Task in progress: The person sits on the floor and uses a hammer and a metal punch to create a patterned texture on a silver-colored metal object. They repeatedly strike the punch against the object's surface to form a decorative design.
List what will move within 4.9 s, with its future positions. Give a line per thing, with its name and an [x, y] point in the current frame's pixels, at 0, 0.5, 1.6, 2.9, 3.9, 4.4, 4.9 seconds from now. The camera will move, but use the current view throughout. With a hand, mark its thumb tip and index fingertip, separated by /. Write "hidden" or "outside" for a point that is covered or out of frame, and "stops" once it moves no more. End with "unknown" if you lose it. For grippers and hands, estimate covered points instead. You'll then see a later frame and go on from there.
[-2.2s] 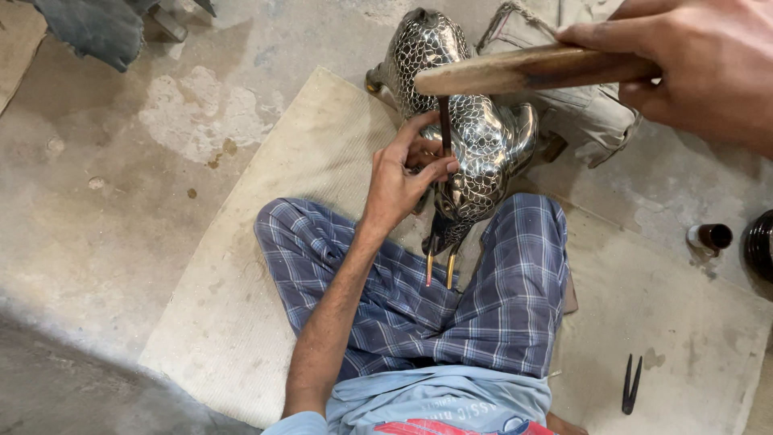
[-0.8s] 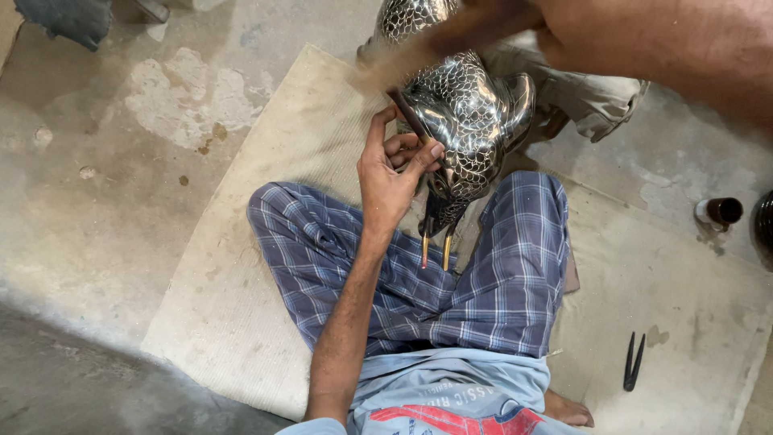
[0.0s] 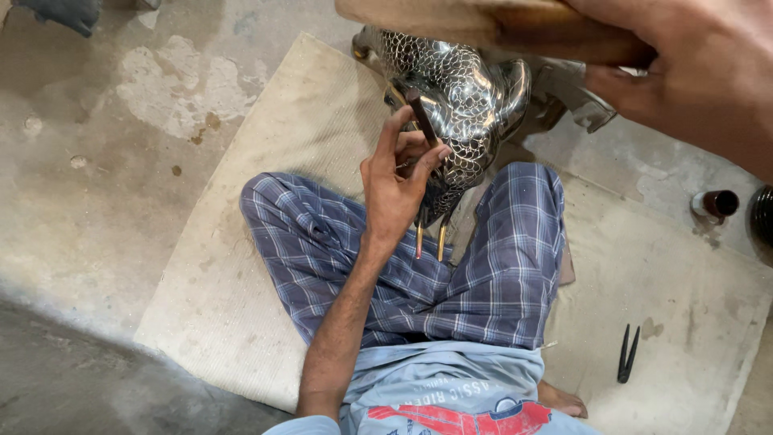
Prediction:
flat wooden mallet stick: [543, 28] [543, 87] [610, 170] [574, 198] [593, 130] [606, 117] [639, 82]
dark metal punch: [426, 127] [434, 139] [460, 154] [498, 175] [461, 144] [438, 131] [429, 130]
left hand: [444, 149]/[417, 108] [443, 157]/[426, 117] [451, 169]/[462, 138] [464, 173]/[508, 155] [452, 167]/[461, 128] [444, 155]/[435, 114] [446, 152]/[425, 113]
right hand: [593, 68]/[549, 4] [602, 88]/[561, 42] [627, 188]/[638, 143] [586, 210]/[615, 184] [641, 156]/[641, 89] [643, 154]/[624, 83] [636, 114]/[620, 58]

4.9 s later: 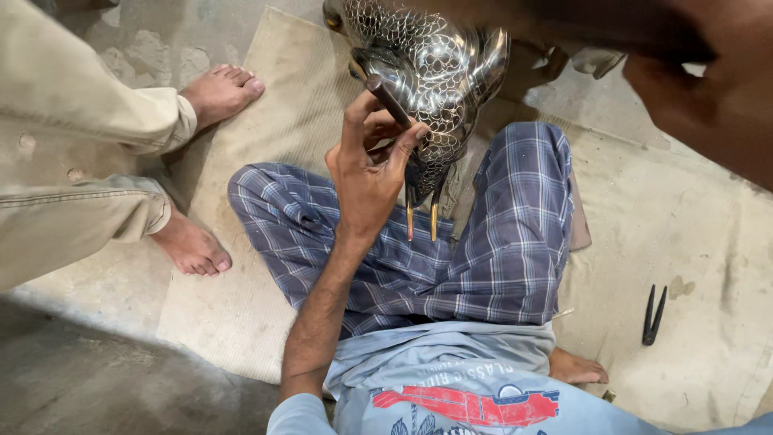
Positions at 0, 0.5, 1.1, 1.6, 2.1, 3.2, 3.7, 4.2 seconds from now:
flat wooden mallet stick: [604, 22] [530, 38] outside [684, 22] [610, 95] [650, 114] [573, 145] [669, 113]
dark metal punch: [396, 110] [403, 104] [432, 106] [446, 109] [471, 117] [484, 116] [475, 106] [486, 111]
left hand: [419, 131]/[387, 93] [425, 130]/[397, 88] [441, 132]/[423, 82] [446, 134]/[443, 86] [449, 147]/[469, 100] [457, 147]/[481, 95] [458, 141]/[473, 82] [459, 146]/[483, 92]
right hand: [609, 59]/outside [603, 63]/[578, 1] [613, 49]/outside [661, 95]/outside [637, 130]/[652, 77] [624, 169]/[638, 114] [593, 179]/[595, 120] [630, 163]/[653, 96]

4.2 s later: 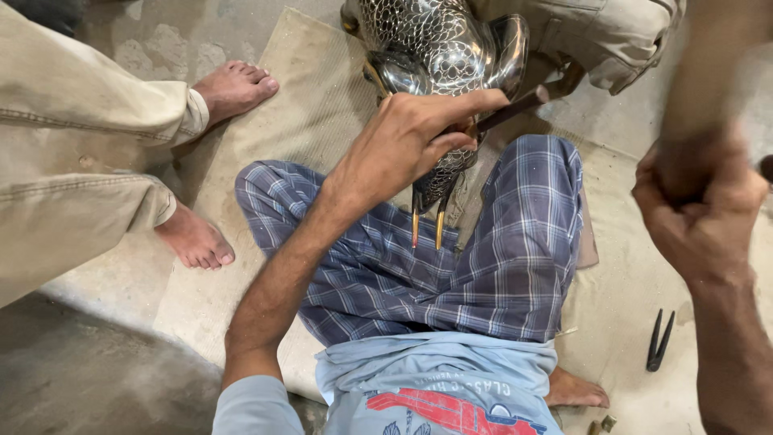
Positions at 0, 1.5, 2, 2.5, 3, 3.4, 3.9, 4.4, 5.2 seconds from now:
flat wooden mallet stick: [694, 127] [655, 27] [617, 70] [607, 121] [615, 145] [618, 128] [626, 103] [656, 54] outside
dark metal punch: [507, 112] [445, 86] [468, 98] [464, 104] [463, 172] [499, 132] [512, 118] [481, 106] [449, 101]
left hand: [476, 147]/[506, 93] [446, 125]/[440, 72] [446, 135]/[460, 84] [451, 140]/[465, 85] [454, 179]/[487, 142] [471, 149]/[522, 118] [476, 143]/[510, 104] [467, 131]/[492, 79] [457, 126]/[448, 77]
right hand: [649, 176]/[681, 108] [639, 63]/outside [658, 117]/[675, 26] [632, 155]/[628, 88] [621, 169]/[662, 88] [661, 142]/[694, 102] [642, 130]/[670, 71] [664, 94]/[707, 13] [684, 32]/outside

